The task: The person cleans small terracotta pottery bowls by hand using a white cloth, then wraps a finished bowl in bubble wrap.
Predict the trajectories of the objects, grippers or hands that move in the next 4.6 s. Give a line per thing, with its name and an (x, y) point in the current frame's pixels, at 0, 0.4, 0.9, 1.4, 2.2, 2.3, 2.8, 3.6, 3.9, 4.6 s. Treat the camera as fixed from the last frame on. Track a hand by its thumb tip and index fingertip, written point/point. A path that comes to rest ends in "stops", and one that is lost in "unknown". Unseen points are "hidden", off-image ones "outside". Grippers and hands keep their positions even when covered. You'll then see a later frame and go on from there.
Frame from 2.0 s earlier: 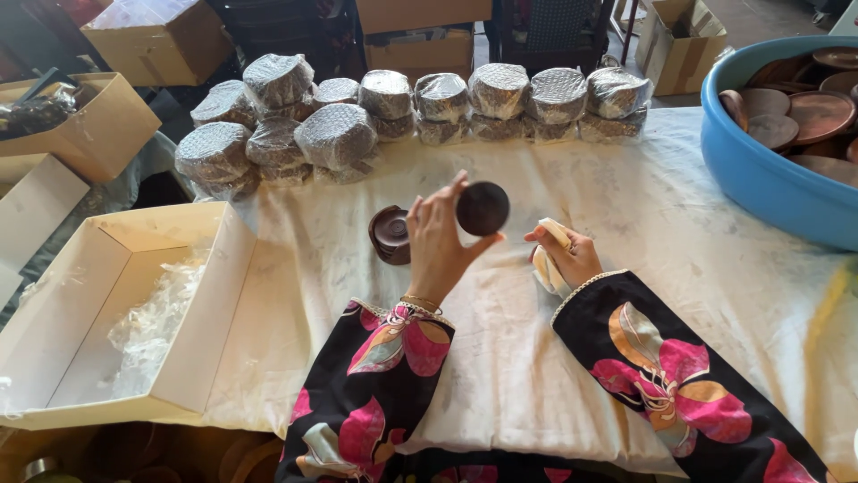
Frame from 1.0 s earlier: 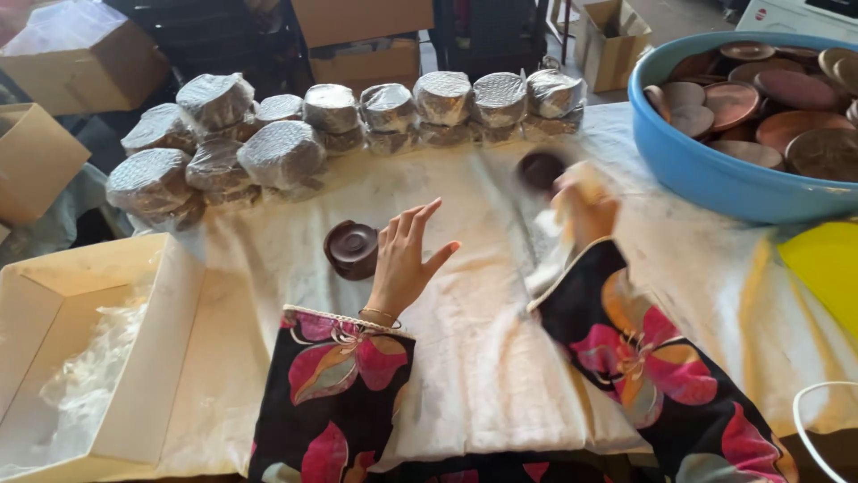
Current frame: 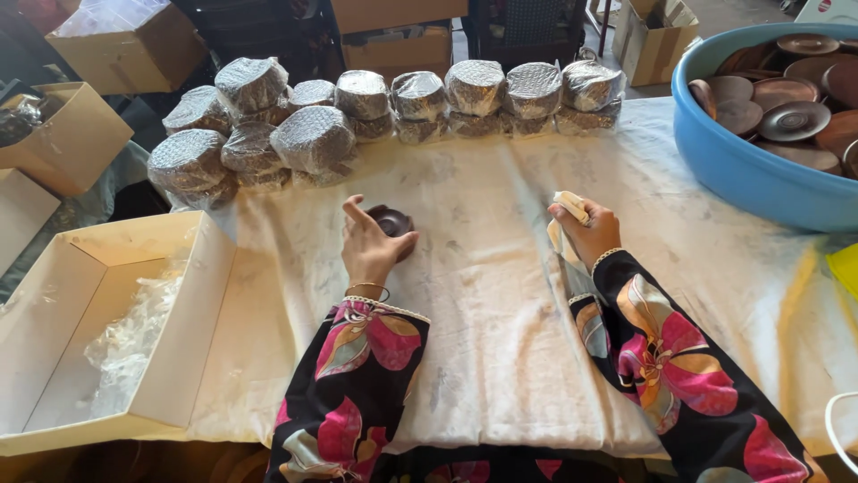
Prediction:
brown holder with stacked saucers: (389, 228) (483, 246) (493, 239) (501, 245) (510, 256) (509, 257) (510, 259) (498, 258) stops
white cloth: (563, 224) (562, 226) (544, 241) (545, 242) (548, 247) (547, 248) (547, 247) (558, 195) (554, 191) (832, 146)
left hand: (417, 234)/(360, 200) (501, 274)/(462, 204) (499, 276)/(463, 209) (489, 271)/(476, 216) (495, 290)/(518, 201) (495, 290)/(520, 202) (494, 290)/(516, 208) (543, 207)/(537, 160) (539, 195)/(550, 178) (463, 112)/(449, 86)
right hand: (553, 208)/(560, 204) (552, 211)/(558, 204) (528, 228)/(529, 222) (529, 227)/(538, 221) (527, 233)/(532, 226) (526, 234)/(531, 228) (524, 233)/(528, 227) (570, 198)/(580, 183) (569, 195)/(558, 178) (772, 134)/(807, 131)

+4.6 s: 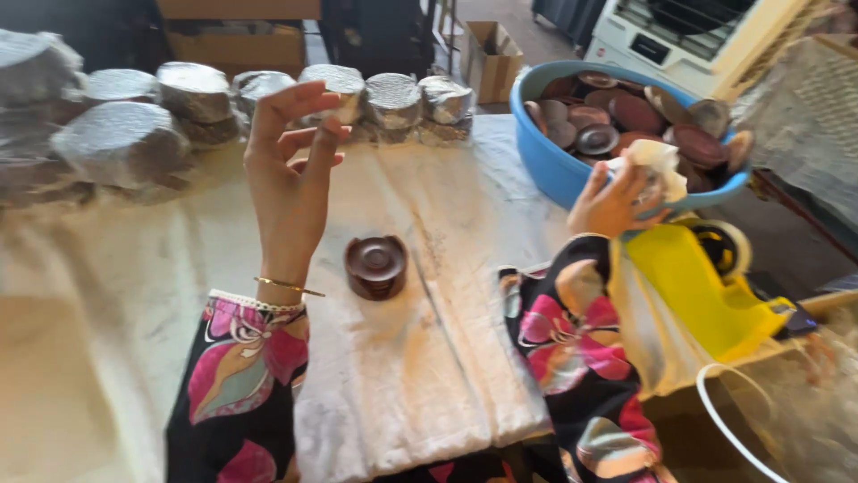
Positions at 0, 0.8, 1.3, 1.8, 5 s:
brown holder with stacked saucers: (375, 266) (375, 266) (375, 266) (387, 258) (373, 230)
white cloth: (652, 169) (611, 150) (617, 156) stops
left hand: (339, 121)/(321, 91) (280, 120)/(261, 91) (321, 169)/(312, 145) (351, 249)/(352, 247) unknown
right hand: (604, 157)/(627, 156) (587, 183)/(598, 183) (478, 199)/(483, 184) (407, 281)/(403, 230) outside

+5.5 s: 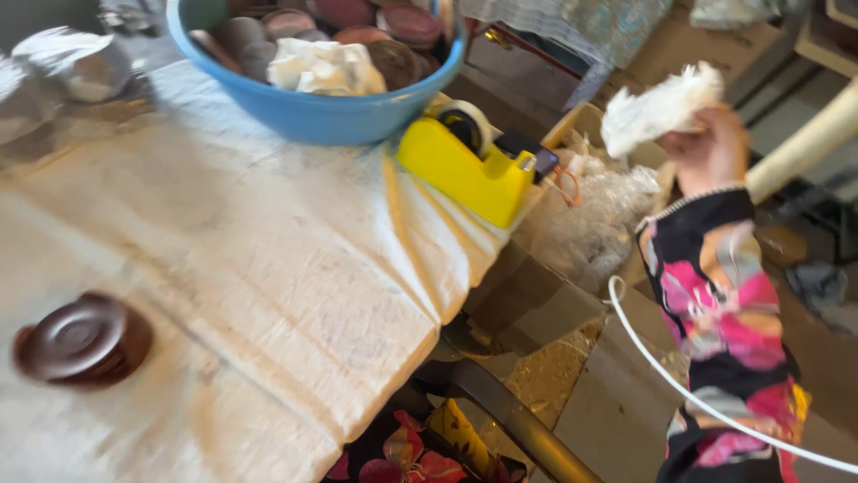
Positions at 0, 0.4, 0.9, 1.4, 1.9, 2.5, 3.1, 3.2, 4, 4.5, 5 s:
bubble wrap piece: (660, 107) (482, 200) (7, 446) outside outside outside outside outside outside outside outside

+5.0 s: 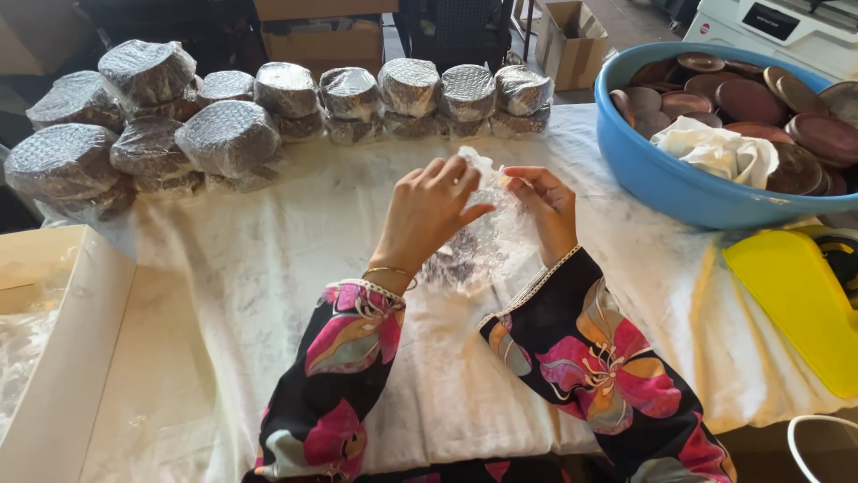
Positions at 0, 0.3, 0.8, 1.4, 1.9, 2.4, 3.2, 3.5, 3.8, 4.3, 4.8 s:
bubble wrap piece: (483, 231) (478, 228) (476, 226) (485, 220) (483, 255) (473, 256) (478, 261) (477, 256) (480, 260) (481, 263) (472, 261)
left hand: (495, 205)/(468, 182) (479, 194)/(466, 171) (450, 181)/(444, 182) (373, 155)/(375, 148) (472, 196)/(471, 168) (472, 228)/(465, 167) (483, 201)/(477, 198) (478, 200)/(473, 199) (474, 210)/(478, 206) (491, 210)/(481, 196) (489, 215)/(492, 207)
right hand: (515, 185)/(509, 173) (507, 190)/(499, 178) (505, 188)/(501, 180) (533, 180)/(530, 164) (493, 198)/(487, 186) (500, 198)/(496, 187) (492, 195)/(491, 188) (510, 179)/(502, 184) (510, 179)/(499, 186) (497, 191)/(496, 180) (526, 189)/(543, 186)

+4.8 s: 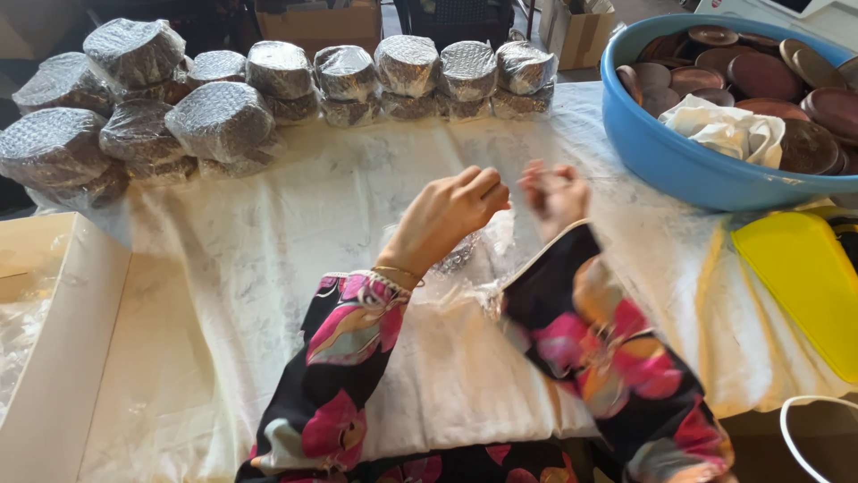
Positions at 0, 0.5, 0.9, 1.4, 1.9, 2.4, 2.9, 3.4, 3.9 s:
bubble wrap piece: (476, 251) (466, 252) (455, 252) (457, 246) (473, 259) (473, 261) (469, 261) (475, 256) (481, 252)
left hand: (493, 203)/(497, 195) (487, 190)/(489, 181) (476, 185)/(477, 172) (469, 175)/(477, 163) (493, 189)/(493, 161) (496, 186)/(484, 160) (473, 174)/(454, 156) (483, 191)/(478, 169) (483, 183)/(493, 169)
right hand: (531, 176)/(549, 173) (522, 171)/(509, 173) (506, 203)/(491, 187) (525, 170)/(500, 176) (517, 170)/(494, 204) (513, 172)/(493, 207) (481, 220)/(467, 215) (489, 192)/(490, 187) (503, 185)/(498, 183)

